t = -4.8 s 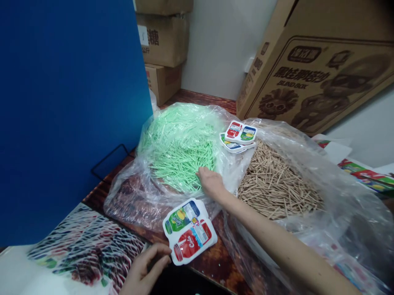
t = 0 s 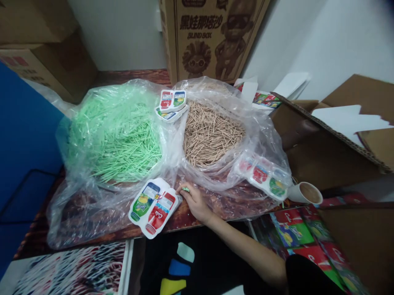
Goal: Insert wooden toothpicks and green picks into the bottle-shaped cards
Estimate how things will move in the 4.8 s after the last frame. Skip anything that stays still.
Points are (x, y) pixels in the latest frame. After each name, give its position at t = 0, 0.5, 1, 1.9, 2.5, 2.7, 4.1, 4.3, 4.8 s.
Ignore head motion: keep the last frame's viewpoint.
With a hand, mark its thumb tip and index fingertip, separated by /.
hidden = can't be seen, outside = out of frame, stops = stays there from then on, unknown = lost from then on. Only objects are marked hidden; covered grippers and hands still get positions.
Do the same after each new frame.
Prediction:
bottle-shaped cola and lime card pouch: (153, 207) (153, 207) (153, 207) (152, 204) (150, 205) (148, 203) (140, 199) (137, 196) (148, 192)
small bunch of green picks: (185, 189) (185, 188) (174, 174) (157, 153) (158, 154) (163, 167) (189, 185) stops
right hand: (182, 190)/(178, 195) (181, 189)/(179, 194) (151, 158)/(151, 159) (151, 148)/(152, 151) (147, 151)/(148, 152) (154, 161)/(154, 159) (182, 187)/(178, 191) stops

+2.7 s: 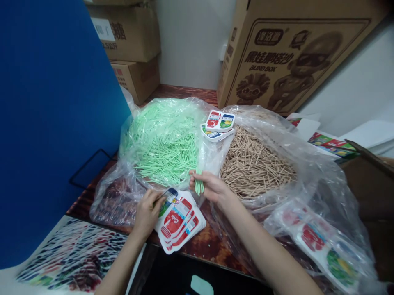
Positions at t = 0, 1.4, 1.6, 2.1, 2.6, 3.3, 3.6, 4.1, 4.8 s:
bottle-shaped cola and lime card pouch: (173, 214) (168, 207) (168, 203) (180, 204) (192, 209) (181, 222) (185, 219) (200, 224) (224, 231)
small bunch of green picks: (199, 184) (219, 214) (219, 213) (219, 213) (220, 211) (196, 172) (189, 159) (206, 178) (229, 203)
left hand: (164, 197)/(165, 198) (160, 196)/(156, 202) (158, 194)/(156, 200) (166, 198)/(167, 200) (178, 199)/(179, 204) (168, 212)/(170, 216) (171, 209)/(173, 215) (186, 210)/(187, 218) (212, 213)/(216, 213)
right hand: (192, 175)/(192, 173) (212, 212)/(207, 215) (212, 211)/(207, 215) (212, 212)/(207, 214) (213, 211)/(208, 214) (192, 176)/(190, 175) (185, 162)/(188, 162) (201, 169)/(198, 166) (226, 212)/(217, 195)

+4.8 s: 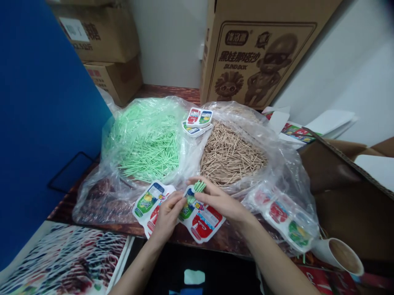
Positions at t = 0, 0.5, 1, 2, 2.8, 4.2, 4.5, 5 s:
bottle-shaped cola and lime card pouch: (199, 214) (200, 211) (207, 210) (207, 213) (195, 207) (175, 197) stops
small bunch of green picks: (199, 188) (192, 196) hidden hidden hidden hidden hidden hidden
left hand: (187, 199)/(192, 199) (186, 198)/(188, 197) (197, 210)/(198, 202) (211, 209)/(208, 209) (198, 205)/(195, 207) (180, 193)/(175, 187) (179, 195)/(175, 189) (181, 196)/(177, 191)
right hand: (195, 195)/(190, 182) (201, 195)/(194, 185) (211, 200)/(208, 199) (210, 203)/(219, 215) (240, 164)/(236, 165) (210, 207)/(206, 208) stops

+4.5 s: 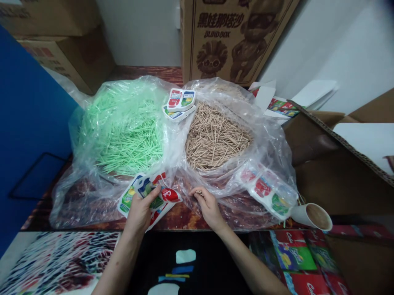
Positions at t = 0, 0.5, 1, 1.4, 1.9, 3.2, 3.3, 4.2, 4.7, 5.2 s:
bottle-shaped cola and lime card pouch: (159, 189) (160, 191) (163, 191) (162, 192) (164, 193) (170, 191) (169, 191) (170, 188) (168, 191) (166, 192)
small bunch of wooden toothpicks: (199, 193) (199, 195) (199, 194) (203, 189) (216, 152) (217, 176) (217, 177) (216, 169) (219, 151) (225, 145)
left hand: (162, 186)/(158, 180) (163, 187)/(160, 182) (167, 189)/(163, 182) (165, 190)/(162, 187) (167, 192)/(165, 187) (172, 191)/(169, 189) (172, 190)/(169, 189) (172, 186)/(171, 182) (171, 190)/(170, 187) (168, 191)/(168, 188)
right hand: (196, 194)/(191, 196) (196, 194)/(190, 197) (195, 194)/(190, 196) (200, 188)/(198, 190) (212, 152)/(211, 154) (211, 176)/(207, 179) (211, 177)/(207, 179) (215, 169)/(212, 170) (216, 152)/(217, 156) (221, 145)/(220, 148)

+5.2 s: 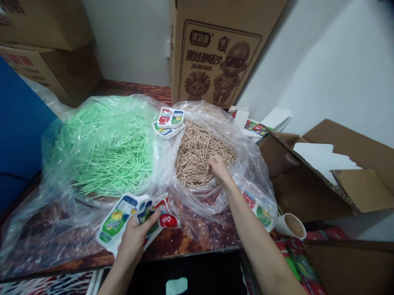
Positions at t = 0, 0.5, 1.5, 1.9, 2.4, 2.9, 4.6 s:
bottle-shaped cola and lime card pouch: (157, 213) (157, 214) (170, 214) (170, 214) (163, 207) (75, 220) (43, 216)
small bunch of wooden toothpicks: (212, 161) (207, 159) (177, 184) (175, 190) (167, 204) hidden hidden
left hand: (160, 212)/(159, 208) (160, 212)/(158, 210) (173, 213)/(171, 214) (172, 212)/(171, 210) (160, 203)/(163, 207) (65, 217)/(65, 212) unknown
right hand: (209, 161)/(208, 164) (204, 156)/(208, 161) (175, 173)/(175, 181) (170, 194)/(169, 198) (173, 203)/(165, 202) (161, 201)/(159, 202) (95, 178)/(97, 179)

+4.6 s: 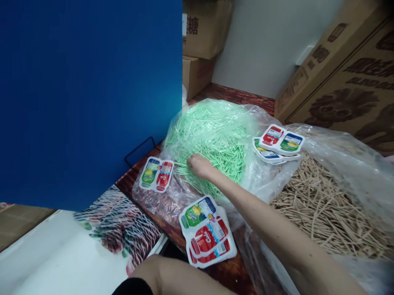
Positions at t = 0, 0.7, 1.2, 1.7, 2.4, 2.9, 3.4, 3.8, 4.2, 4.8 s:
bottle-shaped cola and lime card pouch: (203, 228) (203, 228) (203, 228) (203, 228) (203, 228) (203, 228) (203, 228) (206, 229) (213, 230) (235, 263)
small bunch of green picks: hidden hidden (235, 162) (240, 174) (255, 218) (272, 266) (273, 271) (271, 270) (272, 270) (281, 270)
right hand: (191, 166)/(190, 167) (200, 163)/(198, 163) (230, 164)/(232, 166) (233, 179)/(238, 182) (244, 220)/(246, 223) (266, 262)/(258, 260) (266, 267)/(255, 266) (266, 266)/(256, 265) (265, 263)/(255, 264) (271, 265)/(261, 263)

